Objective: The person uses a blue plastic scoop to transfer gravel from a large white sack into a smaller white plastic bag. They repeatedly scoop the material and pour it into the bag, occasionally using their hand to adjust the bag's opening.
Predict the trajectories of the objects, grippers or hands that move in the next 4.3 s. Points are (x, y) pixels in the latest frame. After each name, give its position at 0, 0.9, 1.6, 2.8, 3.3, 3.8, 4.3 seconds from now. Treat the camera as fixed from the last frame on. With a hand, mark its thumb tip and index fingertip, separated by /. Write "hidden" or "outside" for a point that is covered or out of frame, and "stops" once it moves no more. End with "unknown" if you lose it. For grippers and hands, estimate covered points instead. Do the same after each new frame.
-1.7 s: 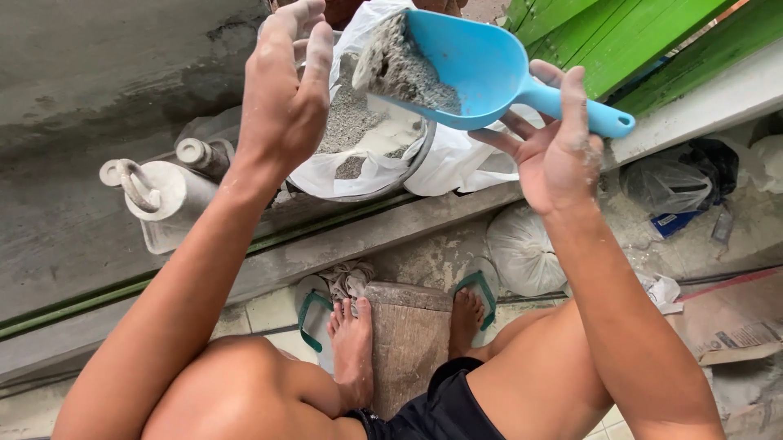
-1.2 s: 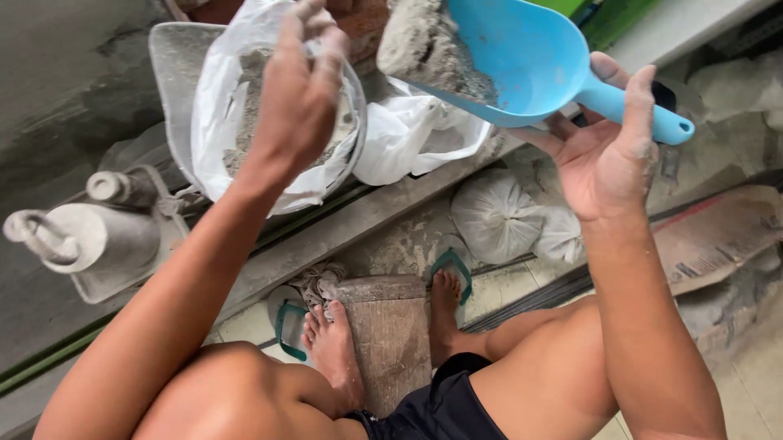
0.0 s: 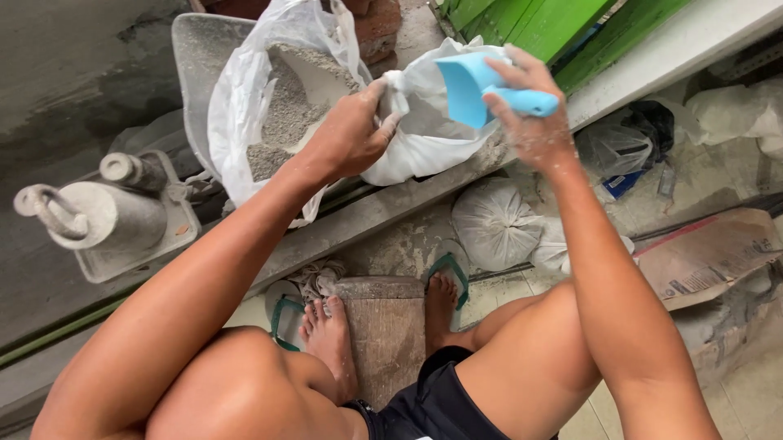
blue plastic scoop: (480, 88) (390, 112) (317, 164) (308, 55) (329, 63) (324, 96) (364, 70)
large white plastic sack of gravel: (288, 110) (296, 150) (268, 154) (279, 115) stops
small white plastic bag: (428, 125) (416, 152) stops
left hand: (399, 115)/(394, 86) (284, 118)/(209, 117) (210, 80)/(230, 110) (213, 96)/(218, 114) (261, 146)/(225, 120) (224, 121)/(227, 138) (207, 113)/(166, 93)
right hand: (489, 94)/(492, 60) (449, 153)/(462, 81) (337, 184)/(321, 109) (332, 107)/(310, 73) (368, 63)/(356, 55) (359, 86)/(346, 72) (431, 58)/(417, 40)

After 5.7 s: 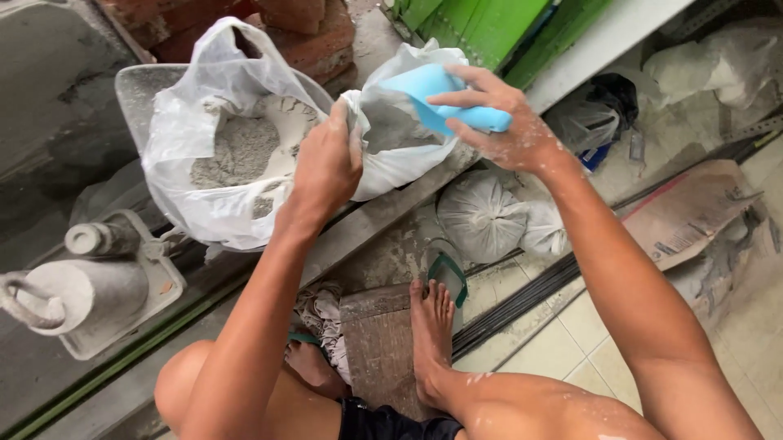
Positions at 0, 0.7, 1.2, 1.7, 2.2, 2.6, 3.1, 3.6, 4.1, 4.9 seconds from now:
blue plastic scoop: (434, 95) (269, 125) (282, 143) (302, 138) (354, 80) (493, 59) (522, 94) (473, 94) (430, 77) (288, 99)
large white plastic sack of gravel: (235, 147) (248, 161) (237, 162) (238, 160) (248, 141) (248, 141) (248, 141) (248, 141) (248, 141) (248, 155)
small white plastic bag: (404, 128) (375, 98) (375, 98) (375, 98) (375, 98) (375, 98) (406, 101) (398, 101) (391, 113) (392, 97)
left hand: (357, 124)/(352, 111) (204, 179)/(194, 186) (153, 166)/(160, 182) (163, 149)/(173, 151) (168, 117)/(147, 88) (365, 132)/(351, 94) (398, 123)/(392, 128) (358, 122)/(364, 112) (371, 138)/(367, 120) (305, 229)/(300, 212)
right hand: (450, 122)/(432, 104) (297, 116)/(271, 80) (295, 127)/(303, 129) (345, 108)/(339, 121) (448, 67)/(418, 67) (597, 62)/(560, 61) (603, 90)/(578, 92) (531, 71)/(517, 77) (455, 84)/(449, 36) (310, 100)/(281, 44)

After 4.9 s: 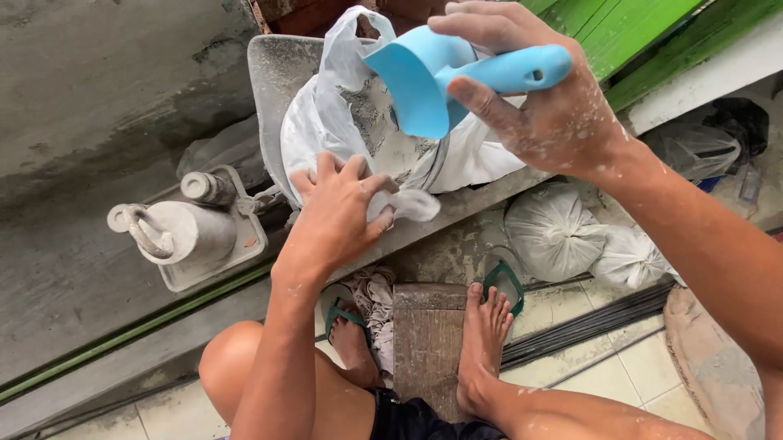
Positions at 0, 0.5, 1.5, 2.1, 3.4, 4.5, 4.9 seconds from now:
blue plastic scoop: (431, 81) (413, 108) (407, 120) (489, 62) (516, 114) (392, 94) (426, 56)
large white plastic sack of gravel: (361, 132) (366, 138) (357, 134) (415, 129) (415, 129) (355, 160) (351, 142)
small white plastic bag: (480, 149) (480, 149) (480, 149) (480, 149) (521, 110) (476, 142) (476, 142)
left hand: (393, 212)/(390, 194) (393, 250)/(382, 229) (389, 224)/(386, 204) (370, 81)/(356, 46) (484, 114)/(477, 120) (380, 147)/(332, 133) (369, 134)/(319, 100)
right hand: (454, 84)/(437, 26) (431, 131)/(425, 126) (448, 95)/(426, 87) (595, 59)/(548, 37) (512, 144)/(499, 119) (435, 99)/(418, 44) (463, 57)/(459, 2)

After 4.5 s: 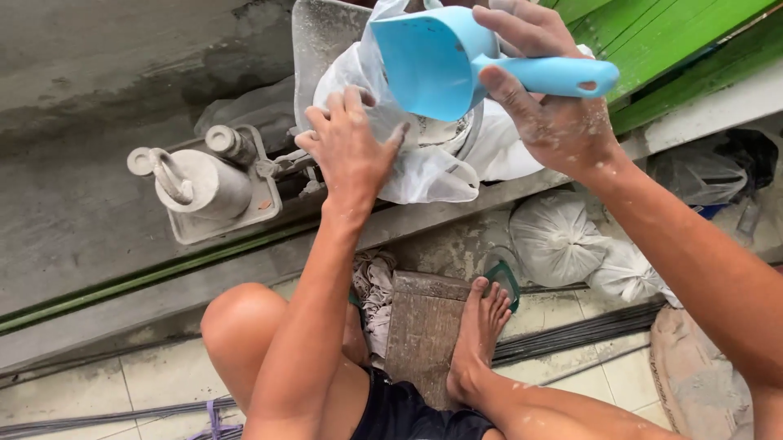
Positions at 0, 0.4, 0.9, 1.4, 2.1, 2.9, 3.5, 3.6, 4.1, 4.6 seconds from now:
blue plastic scoop: (447, 64) (482, 33) (435, 35) (450, 33) (452, 56) (440, 39) (448, 61) (443, 69) (444, 78) (467, 56)
large white plastic sack of gravel: (394, 128) (400, 109) (402, 118) (399, 113) (390, 115) (400, 108) (395, 99) (399, 97) (407, 95) (414, 93)
left hand: (409, 126)/(364, 106) (403, 110)/(359, 69) (411, 134)/(358, 85) (325, 94)/(320, 106) (333, 99)/(350, 81) (380, 111)/(372, 73) (375, 160)/(352, 161) (377, 161)/(358, 159) (401, 165)/(394, 157) (379, 58)/(362, 68)
right hand: (489, 74)/(480, 17) (519, 37)/outside (513, 29)/outside (519, 29)/outside (492, 70)/(475, 44) (477, 69)/(468, 32) (456, 103)/(450, 82) (458, 84)/(453, 68) (481, 68)/(470, 58) (560, 56)/(528, 47)

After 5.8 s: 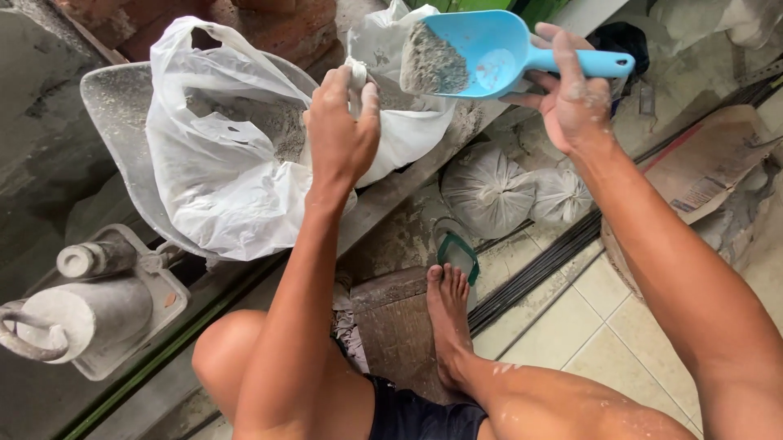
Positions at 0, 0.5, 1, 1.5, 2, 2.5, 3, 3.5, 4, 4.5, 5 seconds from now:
blue plastic scoop: (487, 54) (419, 62) (340, 61) (253, 125) (260, 147) (259, 147) (279, 115) (376, 43) (520, 30) (462, 67) (414, 88)
large white plastic sack of gravel: (232, 149) (232, 149) (245, 156) (219, 182) (207, 172) (229, 161) (220, 156) (241, 150) stops
small white plastic bag: (401, 104) (393, 102) (374, 90) (374, 90) (374, 90) (374, 90) (374, 90) (374, 90) (406, 91) (414, 94) (398, 99)
left hand: (370, 87)/(370, 98) (363, 135)/(358, 106) (309, 228)/(287, 202) (236, 294)/(230, 281) (234, 209)/(220, 210) (243, 201)/(222, 218) (104, 156)/(114, 173) (199, 93)/(187, 85) (416, 104)/(370, 67) (377, 99)/(379, 101) (377, 133)/(370, 127)
right hand: (561, 49)/(542, 30) (442, 82)/(434, 56) (417, 54)/(439, 51) (273, 135)/(260, 119) (282, 124)/(274, 127) (294, 118)/(279, 119) (358, 88)/(334, 83) (499, 39)/(459, 24) (636, 42)/(594, 22) (520, 54)/(500, 47) (422, 119)/(400, 100)

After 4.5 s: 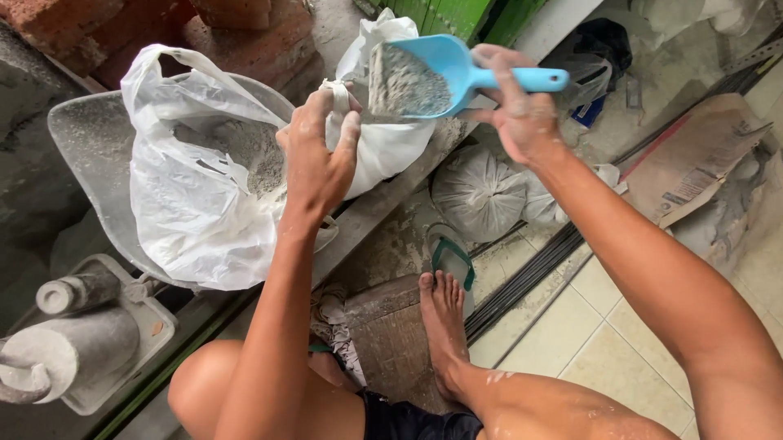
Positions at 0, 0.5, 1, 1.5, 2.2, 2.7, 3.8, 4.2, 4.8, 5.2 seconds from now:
blue plastic scoop: (438, 78) (392, 101) (319, 125) (183, 169) (207, 183) (196, 162) (499, 41) (516, 43) (441, 95) (385, 133)
large white plastic sack of gravel: (210, 174) (210, 174) (210, 174) (159, 227) (158, 221) (191, 214) (202, 172) stops
small white plastic bag: (385, 112) (368, 120) (325, 109) (325, 109) (325, 109) (325, 109) (372, 89) (382, 97) (370, 107) (353, 117)
left hand: (351, 117)/(353, 119) (354, 152)/(347, 145) (201, 187)/(125, 157) (72, 199)/(122, 237) (72, 187)/(125, 205) (72, 180)/(124, 197) (406, 132)/(367, 81) (356, 117)/(367, 102) (349, 114)/(353, 132) (350, 125)/(357, 140)
right hand: (495, 63)/(474, 56) (402, 131)/(378, 114) unknown

